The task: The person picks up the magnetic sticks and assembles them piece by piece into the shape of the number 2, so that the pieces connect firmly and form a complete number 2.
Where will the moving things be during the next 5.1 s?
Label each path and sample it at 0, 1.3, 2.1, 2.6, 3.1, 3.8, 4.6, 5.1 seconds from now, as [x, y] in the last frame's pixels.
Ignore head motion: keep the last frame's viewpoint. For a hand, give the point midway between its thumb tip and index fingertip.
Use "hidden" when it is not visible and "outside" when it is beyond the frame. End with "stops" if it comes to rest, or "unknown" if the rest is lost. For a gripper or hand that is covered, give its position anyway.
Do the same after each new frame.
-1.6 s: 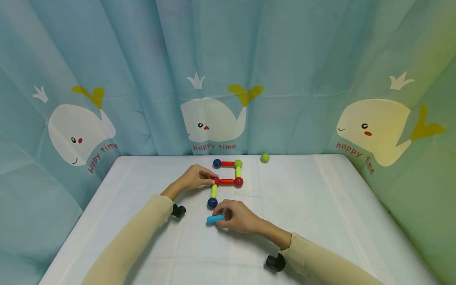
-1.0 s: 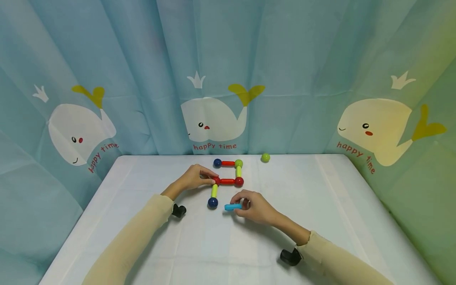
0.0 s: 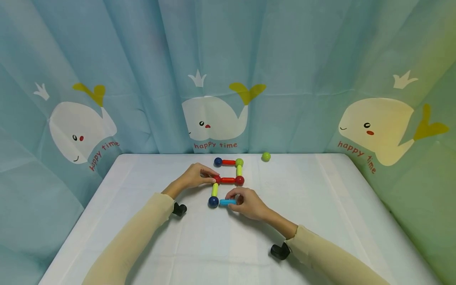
right hand: [236, 204] [234, 204] [250, 188] [271, 175] [279, 166] [279, 156] stops

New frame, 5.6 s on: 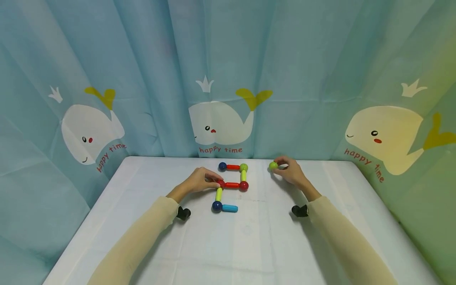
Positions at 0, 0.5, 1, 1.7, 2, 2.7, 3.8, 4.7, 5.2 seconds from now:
green magnetic ball: [274, 166] [273, 171] [269, 179] [253, 193] [247, 200] [245, 207] stops
left hand: [230, 183] [231, 183] [231, 184] [230, 183] [230, 183] [230, 183] [236, 197] [240, 209] [239, 207]
right hand: [283, 166] [283, 172] [279, 180] [262, 195] [256, 200] [254, 207] stops

